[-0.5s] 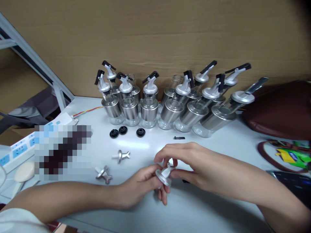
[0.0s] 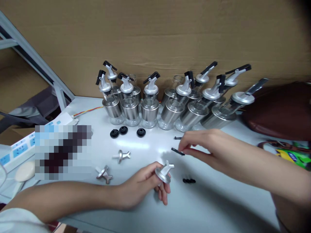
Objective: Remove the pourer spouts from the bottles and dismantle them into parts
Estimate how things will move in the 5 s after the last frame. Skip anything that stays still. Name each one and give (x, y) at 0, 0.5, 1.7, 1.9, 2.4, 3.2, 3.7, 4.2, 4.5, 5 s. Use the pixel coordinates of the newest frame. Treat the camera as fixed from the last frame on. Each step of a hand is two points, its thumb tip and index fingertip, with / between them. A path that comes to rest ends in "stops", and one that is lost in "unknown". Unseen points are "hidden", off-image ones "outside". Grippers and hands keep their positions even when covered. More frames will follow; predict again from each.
silver spout body: (164, 172) (159, 164) (159, 166) (159, 167) (161, 170) (167, 187) (162, 173) (163, 168) (167, 170) (162, 171)
small black spout cap: (185, 181) (185, 181) (167, 152) (165, 153) (169, 159) (177, 177) hidden hidden hidden (156, 156)
left hand: (168, 172)/(167, 184) (158, 163)/(161, 171) (158, 165)/(163, 173) (159, 167)/(164, 175) (161, 169)/(165, 179) (171, 181)/(172, 199) (159, 169)/(167, 175) (159, 170)/(166, 177) (157, 167)/(166, 173) (164, 173)/(157, 170)
right hand: (186, 149)/(183, 156) (197, 155)/(196, 161) (166, 154)/(164, 156) (167, 154)/(163, 157) (171, 160)/(168, 164) (179, 191)/(166, 181) (168, 182)/(155, 164) (162, 168)/(156, 159) (168, 166)/(166, 164) (182, 141)/(179, 142)

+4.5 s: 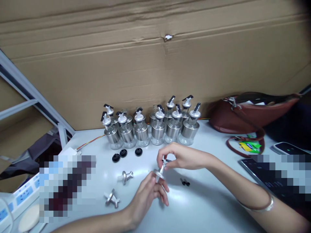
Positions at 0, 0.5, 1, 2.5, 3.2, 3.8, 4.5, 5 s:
silver spout body: (160, 172) (159, 177) (158, 177) (145, 164) (168, 158) (177, 162) (168, 164) (165, 168)
black rubber stopper: (138, 152) (138, 152) (138, 152) (138, 151) (153, 166) (155, 176) (160, 173) (159, 173)
left hand: (155, 174)/(165, 181) (162, 179)/(157, 180) (160, 175)/(158, 175) (144, 162)/(155, 175) (150, 165)/(153, 163) (156, 170)/(152, 176) (159, 173)/(156, 172) (160, 173)/(157, 172)
right hand: (163, 171)/(161, 170) (170, 151)/(169, 153) (174, 162)/(172, 161) (144, 161)/(137, 161) (154, 159)/(154, 164) (174, 165)/(167, 163) (171, 163)/(167, 164) (168, 177)/(161, 166)

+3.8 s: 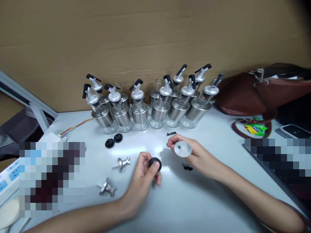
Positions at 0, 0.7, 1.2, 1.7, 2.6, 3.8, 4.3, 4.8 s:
silver spout body: (183, 149) (170, 150) (167, 154) (168, 155) (170, 160) (165, 159) (164, 159) (164, 163)
black rubber stopper: (155, 164) (161, 160) (160, 160) (159, 159) (161, 164) (158, 161) (162, 166) (164, 169)
left hand: (158, 159)/(152, 163) (161, 161)/(156, 159) (162, 162)/(157, 159) (161, 161)/(155, 159) (164, 164)/(159, 163) (157, 162)/(158, 159) (161, 165)/(157, 165) (163, 171)/(158, 166)
right hand: (177, 151)/(170, 150) (175, 149)/(170, 151) (170, 164)/(163, 153) (167, 162)/(167, 153) (171, 163)/(174, 161) (166, 159)/(167, 161) (162, 170)/(157, 164) (169, 179)/(163, 166)

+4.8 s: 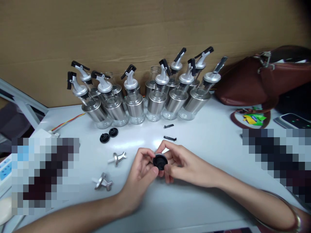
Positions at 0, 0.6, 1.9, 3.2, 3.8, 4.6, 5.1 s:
black rubber stopper: (160, 162) (159, 166) (158, 158) (159, 163) (161, 166) (162, 167) (162, 168)
black plastic flip lever: (170, 138) (170, 138) (170, 138) (173, 135) (165, 146) (164, 151) (166, 146)
left hand: (159, 165)/(153, 160) (160, 169)/(152, 159) (160, 166)/(156, 152) (159, 168)/(160, 156) (162, 170)/(168, 160) (163, 169)/(165, 159) (164, 172)/(167, 160)
right hand: (165, 173)/(159, 160) (165, 177)/(154, 163) (158, 162)/(156, 157) (176, 137)/(173, 137) (165, 148)/(165, 144) (167, 152)/(164, 147) (167, 146)/(166, 145)

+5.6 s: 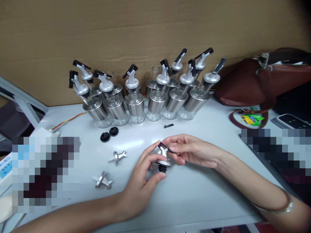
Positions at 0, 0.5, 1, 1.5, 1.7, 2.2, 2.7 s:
silver spout body: (163, 158) (166, 166) (170, 177) (160, 159) (162, 160) (164, 162) (164, 161)
black rubber stopper: (163, 168) (165, 178) (162, 172) (160, 167) (162, 169) (165, 171) (164, 172)
black plastic flip lever: (164, 145) (169, 156) (175, 165) (162, 147) (165, 141) (164, 147) (168, 147)
left hand: (163, 171)/(166, 161) (165, 182)/(171, 169) (165, 187)/(174, 183) (161, 170)/(164, 162) (163, 170)/(167, 162) (164, 172)/(171, 163) (163, 173)/(169, 164)
right hand: (169, 149)/(163, 148) (172, 161)/(159, 160) (184, 168)/(168, 174) (162, 156)/(160, 147) (166, 148)/(159, 145) (166, 150)/(157, 149) (168, 152)/(165, 151)

